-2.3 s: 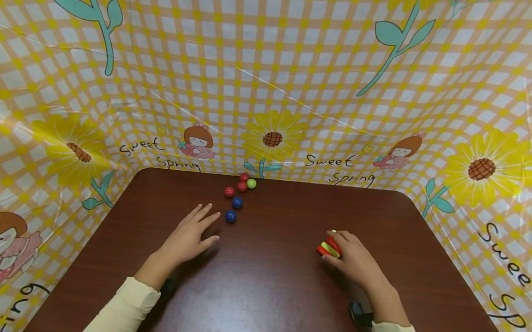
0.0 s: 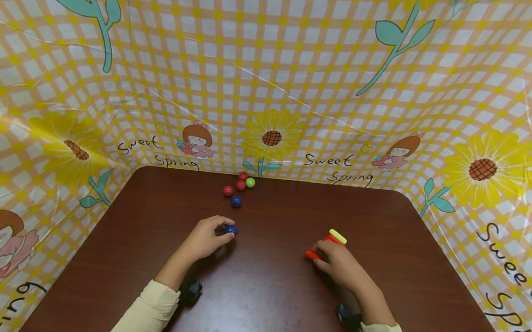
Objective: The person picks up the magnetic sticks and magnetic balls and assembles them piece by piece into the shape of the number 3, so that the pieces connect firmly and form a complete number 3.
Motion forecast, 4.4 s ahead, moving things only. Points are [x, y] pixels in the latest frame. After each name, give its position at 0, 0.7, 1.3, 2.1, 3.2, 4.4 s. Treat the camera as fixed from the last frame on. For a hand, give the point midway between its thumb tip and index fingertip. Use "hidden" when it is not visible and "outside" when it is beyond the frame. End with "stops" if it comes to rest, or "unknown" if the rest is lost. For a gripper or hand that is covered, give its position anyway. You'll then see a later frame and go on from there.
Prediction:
blue magnetic ball: [231, 231] [234, 250] [235, 262] [237, 267] stops
red magnetic stick: [313, 255] [287, 254] [261, 268] [255, 272] stops
left hand: [249, 228] [250, 248] [251, 259] [255, 266] stops
right hand: [327, 256] [300, 254] [275, 268] [268, 271] [267, 248] [251, 200]

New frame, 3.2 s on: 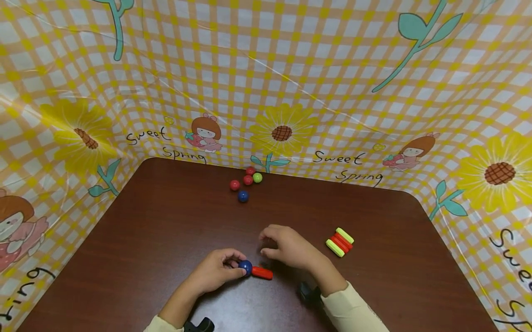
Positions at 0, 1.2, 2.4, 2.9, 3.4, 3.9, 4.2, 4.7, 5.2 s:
blue magnetic ball: [243, 196] [243, 196] [250, 204] [265, 217] [281, 247] [283, 273] stops
right hand: [274, 245] [258, 196] [262, 202] [277, 216] [293, 247] [296, 272] [293, 274] [296, 271] [327, 251]

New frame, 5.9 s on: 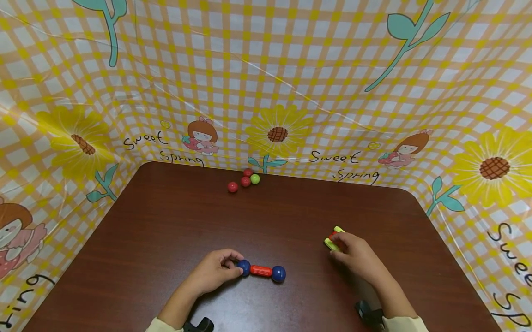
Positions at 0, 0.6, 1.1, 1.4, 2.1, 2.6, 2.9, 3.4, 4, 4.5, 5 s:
yellow-green magnetic stick: [332, 245] [330, 247] [326, 254] [321, 253] [303, 250] [292, 249] [283, 252] [279, 253] stops
right hand: [343, 245] [342, 248] [338, 255] [334, 253] [316, 248] [304, 247] [296, 248] [293, 250] stops

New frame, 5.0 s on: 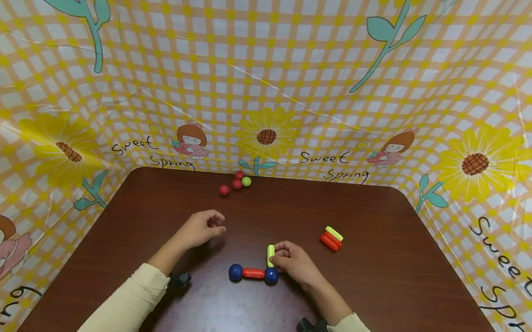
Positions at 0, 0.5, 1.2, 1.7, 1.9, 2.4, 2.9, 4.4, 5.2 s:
red magnetic ball: [224, 190] [224, 190] [224, 190] [228, 192] [235, 197] [259, 214] [268, 235] [271, 242] [271, 242]
left hand: [240, 224] [236, 189] [241, 188] [246, 191] [253, 195] [276, 213] [285, 232] [257, 272] [255, 273]

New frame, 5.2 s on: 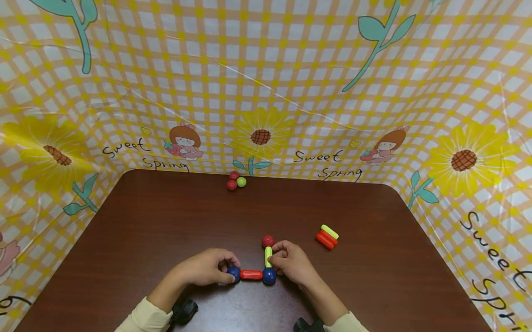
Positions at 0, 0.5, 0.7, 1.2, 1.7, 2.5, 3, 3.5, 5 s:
red magnetic stick: [325, 241] [325, 241] [325, 241] [325, 241] [320, 240] [318, 244] [303, 239] [285, 227] [268, 225]
right hand: [283, 254] [296, 245] [311, 235] [335, 235] [334, 239] [332, 244] [318, 238] [300, 224] [282, 226]

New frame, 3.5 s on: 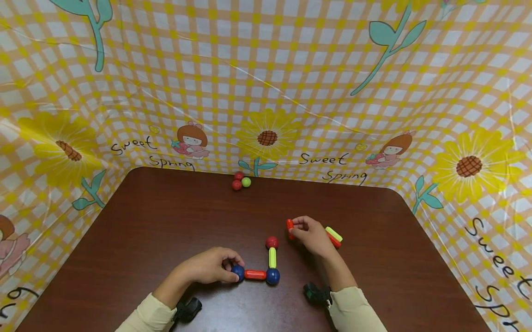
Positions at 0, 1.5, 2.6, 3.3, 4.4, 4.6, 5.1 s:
red magnetic stick: [290, 228] [273, 226] stops
left hand: [256, 272] [256, 271] [255, 272] [252, 216] [255, 184] stops
right hand: [304, 225] [287, 226] stops

